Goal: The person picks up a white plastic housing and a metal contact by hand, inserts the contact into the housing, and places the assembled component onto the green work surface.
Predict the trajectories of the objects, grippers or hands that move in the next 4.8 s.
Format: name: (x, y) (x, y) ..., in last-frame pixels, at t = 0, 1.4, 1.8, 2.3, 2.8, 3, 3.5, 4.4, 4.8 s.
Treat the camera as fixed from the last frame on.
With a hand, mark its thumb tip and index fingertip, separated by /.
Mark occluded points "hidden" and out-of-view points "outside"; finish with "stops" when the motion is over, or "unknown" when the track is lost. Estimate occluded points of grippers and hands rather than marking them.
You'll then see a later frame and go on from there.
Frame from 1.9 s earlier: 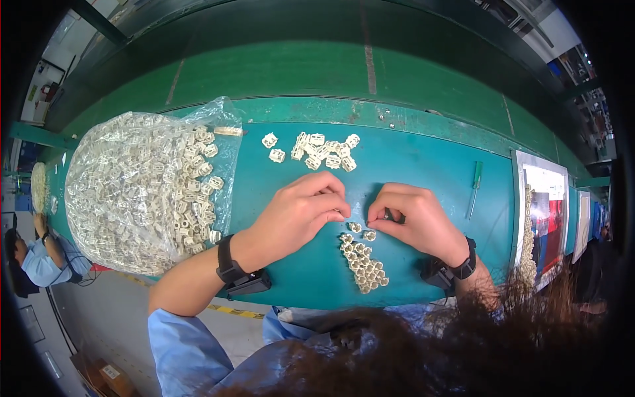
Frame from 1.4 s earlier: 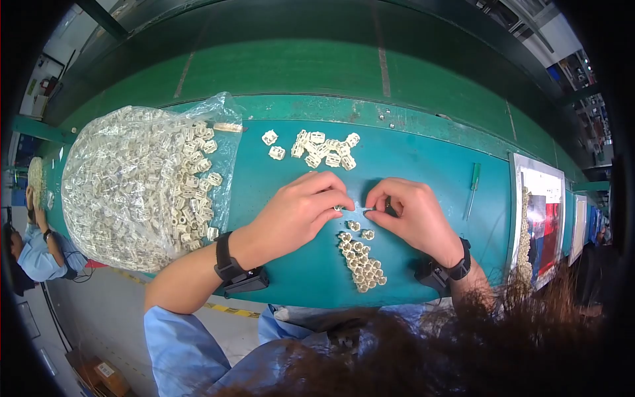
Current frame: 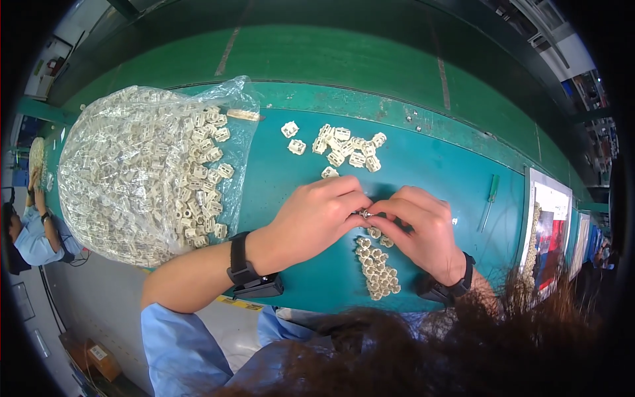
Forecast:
white plastic housing: (364, 213) (364, 232) stops
white plastic housing: (329, 173) (332, 183) (357, 203) (363, 211) (365, 214) (365, 214) (367, 217) (366, 223) (366, 223)
white plastic housing: (335, 159) (335, 159) (335, 159) (335, 159) (335, 159) (335, 159) (335, 159) (332, 165) (340, 182)
small metal contact: hidden (403, 210) (401, 210) (379, 213) (368, 215) (368, 215) hidden hidden hidden
left hand: (360, 223)/(361, 210) (330, 193)/(334, 179) (353, 209)/(363, 199) (357, 222)/(375, 199) (364, 224)/(385, 196) (363, 224)/(383, 197) (355, 225)/(380, 202) (324, 176)/(336, 159) (338, 190)/(348, 175)
right hand: (369, 222)/(373, 210) (410, 215)/(411, 207) (404, 214)/(403, 208) (382, 222)/(383, 214) (375, 222)/(374, 210) (374, 222)/(374, 211) (406, 220)/(406, 206) (401, 221)/(401, 213) (405, 215)/(406, 204)

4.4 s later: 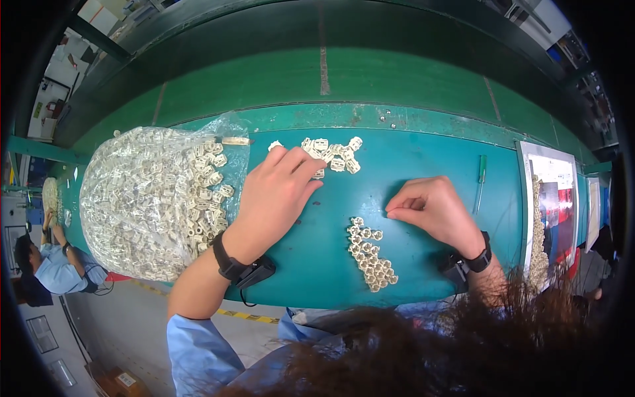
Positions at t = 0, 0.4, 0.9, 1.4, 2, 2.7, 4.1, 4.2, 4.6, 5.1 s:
white plastic housing: (319, 174) (327, 188) (346, 207) (344, 207) (353, 211) (355, 217) (359, 219) (359, 219) (359, 219) hidden
white plastic housing: (303, 158) (303, 158) (303, 158) (303, 158) (303, 158) (303, 158) (345, 205) (346, 209) (350, 208) (357, 210)
small metal contact: hidden (393, 204) (382, 215) (382, 211) (356, 210) hidden hidden hidden hidden hidden
small metal contact: hidden hidden hidden hidden hidden hidden (387, 209) (388, 208) (390, 210) (361, 210)
left hand: (314, 185)/(320, 168) (327, 195)/(333, 181) (341, 215)/(351, 205) (345, 216)/(351, 206) (353, 219)/(362, 189) (342, 220)/(362, 203) (343, 215)/(346, 202) (346, 221)/(349, 207) (345, 218)/(350, 202) (358, 217)/(351, 206)
right hand: (392, 216)/(391, 209) (395, 210)/(394, 199) (388, 219)/(386, 211) (385, 218)/(384, 209) (359, 218)/(361, 206) (399, 205)/(397, 194) (393, 213)/(391, 206) (395, 214)/(391, 206) (397, 214)/(394, 207) (365, 213)/(365, 205)

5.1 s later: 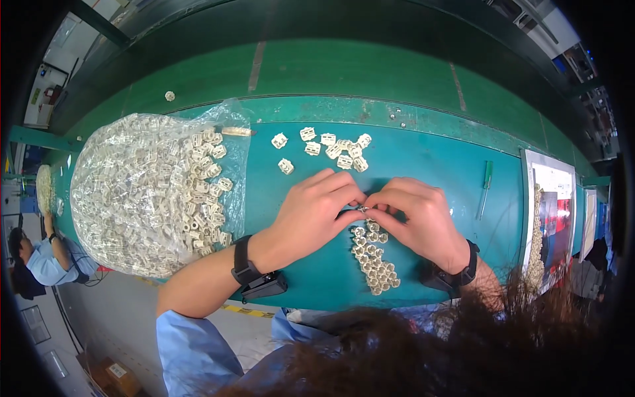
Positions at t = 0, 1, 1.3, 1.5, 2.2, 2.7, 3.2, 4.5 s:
white plastic housing: (286, 167) (286, 167) (286, 167) (286, 167) hidden hidden (291, 164) (314, 189)
left hand: (361, 217)/(354, 205) (341, 226)/(364, 229) (330, 209)/(357, 209) (322, 201)/(348, 196) (300, 162)/(320, 159) (280, 155)/(279, 146) (279, 154)/(278, 147) (322, 192)/(326, 184)
right hand: (369, 213)/(369, 204) (386, 227)/(379, 214) (437, 221)/(431, 210) (422, 226)/(421, 216) (423, 220)/(425, 206) (413, 221)/(418, 206) (399, 222)/(403, 199) (374, 195)/(370, 186)

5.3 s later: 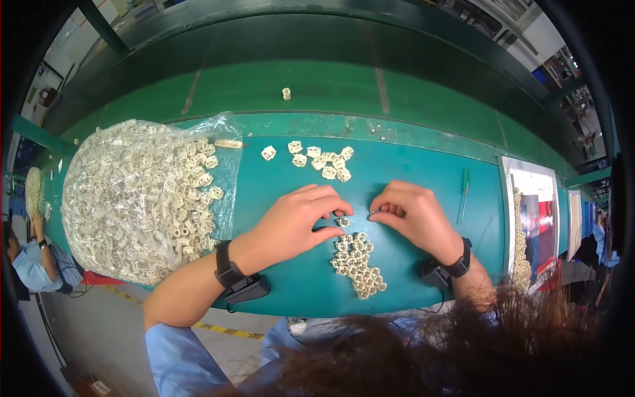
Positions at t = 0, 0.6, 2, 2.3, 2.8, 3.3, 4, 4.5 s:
white plastic housing: (343, 221) (348, 222) (342, 222) (339, 219) (329, 214) (338, 213) (338, 219) (340, 223)
small metal contact: (372, 212) (371, 212) (350, 220) (354, 213) (352, 218) (353, 218) (349, 217) (343, 222)
left hand: (339, 234)/(347, 215) (341, 231)/(344, 219) (338, 233)/(343, 216) (332, 223)/(340, 212) (323, 220)/(334, 209) (331, 218)/(347, 200) (339, 228)/(338, 211) (338, 231)/(341, 213)
right hand: (373, 220)/(372, 209) (375, 220)/(375, 210) (358, 222)/(355, 214) (361, 216)/(358, 209) (361, 220)/(359, 211) (359, 222)/(360, 214) (355, 222)/(355, 213) (346, 230)/(346, 216)

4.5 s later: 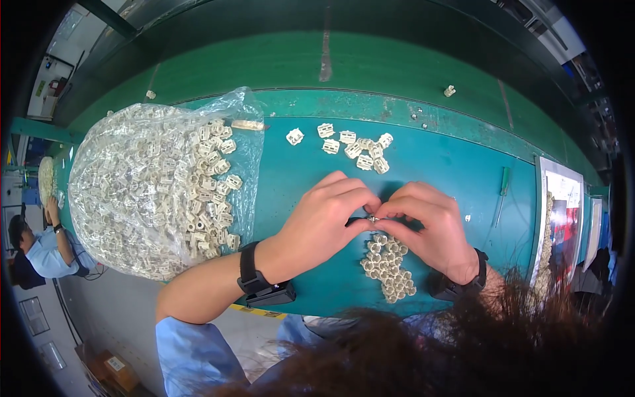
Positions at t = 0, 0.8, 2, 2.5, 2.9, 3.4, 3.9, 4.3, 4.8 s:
white plastic housing: (371, 219) (373, 234) hidden hidden hidden hidden hidden hidden hidden
left hand: (368, 227)/(373, 209) (346, 242)/(373, 223) outside/(464, 390) outside outside unknown
right hand: (377, 228)/(379, 213) (447, 161)/(447, 155) (449, 114)/(448, 109) (445, 124)/(443, 119) (445, 122)/(444, 112) (450, 190)/(448, 180) (447, 210)/(445, 201) (443, 213)/(444, 207) (444, 222)/(444, 214)

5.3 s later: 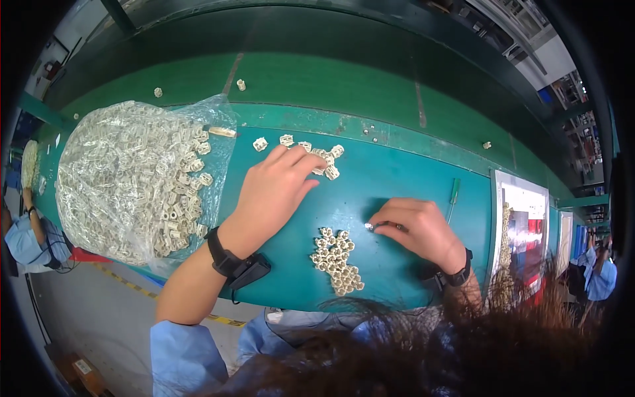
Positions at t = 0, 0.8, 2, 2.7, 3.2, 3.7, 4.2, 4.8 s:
white plastic housing: (319, 170) (335, 207) (340, 219) (344, 224) (344, 225) (344, 225) (345, 226) (340, 238)
white plastic housing: (331, 173) (338, 187) (332, 184) (332, 184) (332, 184) (332, 184) (332, 184) (332, 192)
small metal contact: hidden hidden (371, 230) (347, 225) (349, 224) (347, 225) hidden hidden
left hand: (311, 185)/(318, 171) (333, 220)/(339, 206) (337, 232)/(341, 218) (342, 233)/(343, 220) unknown
right hand: (377, 233)/(376, 225) (370, 217)/(363, 209) (376, 236)/(374, 224) (357, 234)/(354, 221) (355, 233)/(353, 220) (353, 232)/(354, 220) (375, 223)/(375, 211) (371, 228)/(371, 219)

